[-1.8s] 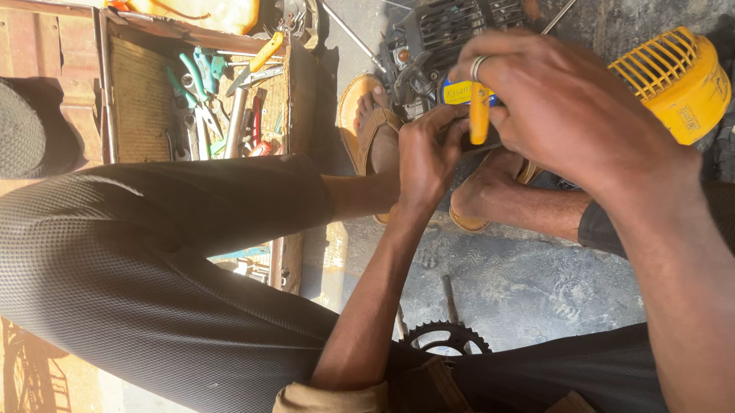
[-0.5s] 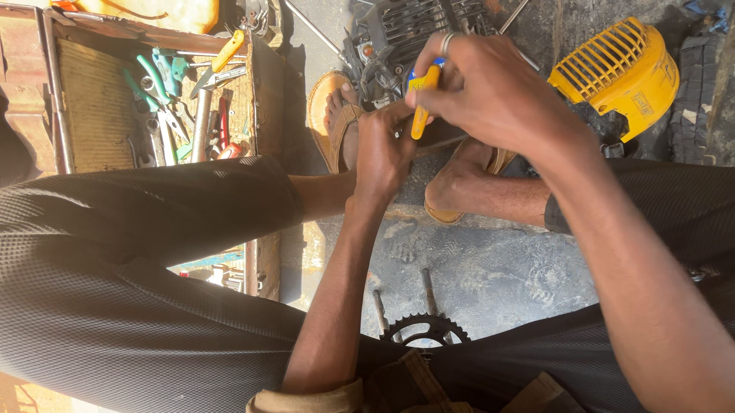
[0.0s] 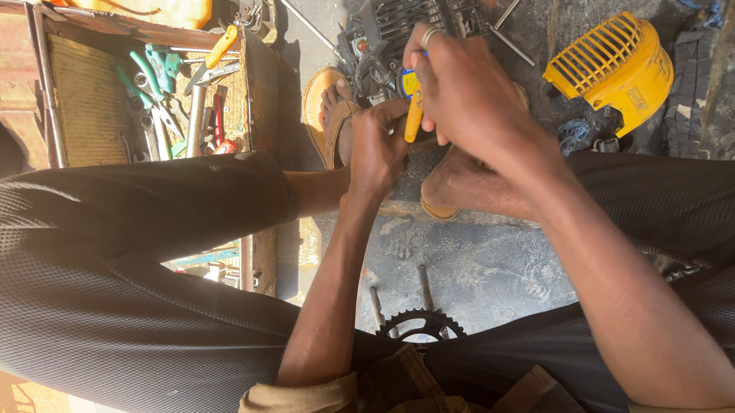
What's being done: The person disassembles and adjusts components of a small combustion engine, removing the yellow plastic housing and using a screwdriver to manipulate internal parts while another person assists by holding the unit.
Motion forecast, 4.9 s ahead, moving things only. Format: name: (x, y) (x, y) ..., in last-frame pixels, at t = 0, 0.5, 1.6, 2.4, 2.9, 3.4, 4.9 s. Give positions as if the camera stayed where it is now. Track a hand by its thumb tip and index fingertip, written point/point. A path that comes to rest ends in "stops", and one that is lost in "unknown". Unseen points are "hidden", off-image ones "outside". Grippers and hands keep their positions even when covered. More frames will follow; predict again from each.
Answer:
yellow T-handle screwdriver: (416, 110) (430, 114) (399, 106) (431, 110) (415, 103) (426, 89) hidden
small black engine: (404, 48) (404, 48) (404, 48) (404, 48) (404, 48) (404, 48) (415, 27)
left hand: (410, 125)/(424, 108) (419, 122)/(426, 105) (393, 176)/(394, 163) (400, 101)/(402, 90) (319, 97)/(319, 76) (322, 147)/(322, 128) (383, 149)/(389, 39)
right hand: (413, 62)/(414, 74) (427, 76)/(428, 57) (376, 67)/(384, 56) (422, 156)/(413, 83) (409, 88)/(414, 90) (415, 68)/(420, 60) (392, 66)/(394, 48)

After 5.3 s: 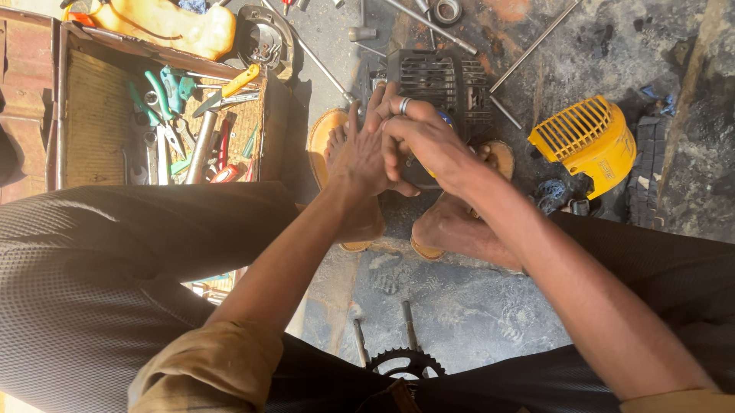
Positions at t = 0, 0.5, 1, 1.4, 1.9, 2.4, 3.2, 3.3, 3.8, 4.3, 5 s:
yellow T-handle screwdriver: hidden (425, 167) (425, 159) (424, 152) (466, 79) (458, 74) (446, 78) (447, 77) (451, 78) (441, 81) (441, 85)
small black engine: (436, 98) (445, 101) (459, 112) (448, 104) (418, 111) stops
left hand: (411, 201)/(409, 102) (426, 193)/(407, 108) (429, 190)/(403, 107) (426, 193)/(402, 104) (425, 199)/(404, 108) (423, 165)/(401, 101) (386, 110)/(389, 94) (386, 110)/(389, 94) (386, 111)/(389, 96) (390, 110)/(393, 99) (421, 101)/(413, 80)
right hand: (395, 131)/(380, 134) (391, 122)/(385, 131) (401, 122)/(391, 131) (395, 110)/(393, 118) (457, 20)/(465, 60) (446, 37)/(456, 46) (429, 39)/(430, 56) (428, 41)/(432, 56) (437, 35)/(449, 62) (424, 42)/(434, 60) (444, 34)/(448, 40)

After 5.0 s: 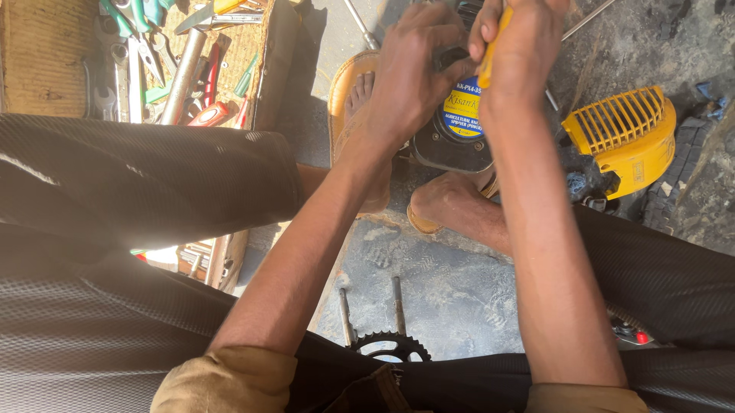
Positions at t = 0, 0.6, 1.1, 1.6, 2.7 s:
yellow T-handle screwdriver: (495, 48) (480, 46) (472, 40) (486, 28) (474, 30)
left hand: (468, 64)/(466, 35) (456, 60)/(461, 42) (457, 54)/(460, 35) stops

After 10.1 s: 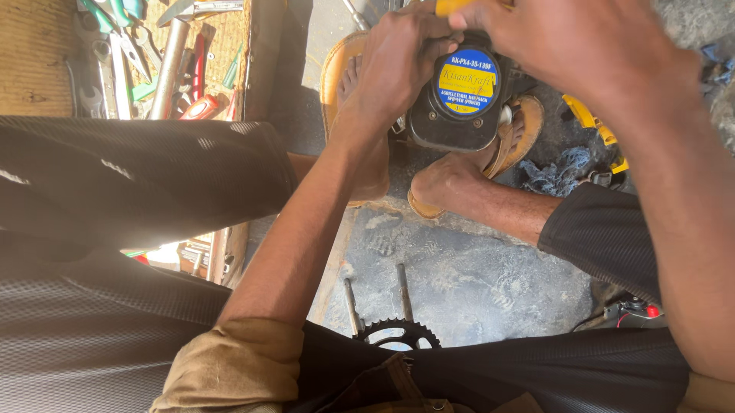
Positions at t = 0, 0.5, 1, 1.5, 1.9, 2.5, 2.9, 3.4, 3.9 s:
yellow T-handle screwdriver: (455, 6) (488, 13) (489, 21) (490, 30) (491, 38) (467, 22) (460, 27) (465, 40) outside
small black engine: (465, 67) (465, 67) (465, 67) (473, 58) (468, 49) (457, 50) (451, 50) (461, 58) (476, 41)
left hand: (450, 46)/(454, 28) (444, 47)/(454, 27) (441, 47)/(453, 29) (484, 111)/outside (495, 88)/(425, 2) (484, 88)/(422, 7) stops
right hand: (478, 20)/(504, 6) (465, 44)/(486, 12) unknown

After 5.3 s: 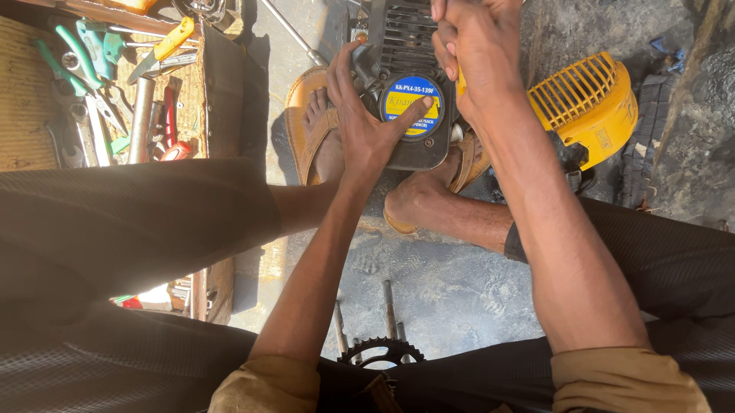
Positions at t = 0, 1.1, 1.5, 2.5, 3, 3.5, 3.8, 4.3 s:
yellow T-handle screwdriver: (462, 78) outside (530, 176) (530, 154) stops
small black engine: (413, 80) (427, 76) (413, 36) outside outside (430, 57) (435, 63) (430, 65)
left hand: (432, 103)/(353, 40) (427, 85)/(366, 31) (406, 36)/(360, 15) outside outside (349, 29)/(357, 52) (350, 46)/(364, 62) (351, 38)/(362, 51)
right hand: (444, 10)/(441, 21) (602, 60)/(597, 42) (522, 155)/(521, 141) outside (459, 51)/outside (434, 140)/(495, 58) (440, 154)/(494, 83) (573, 152)/(634, 65)

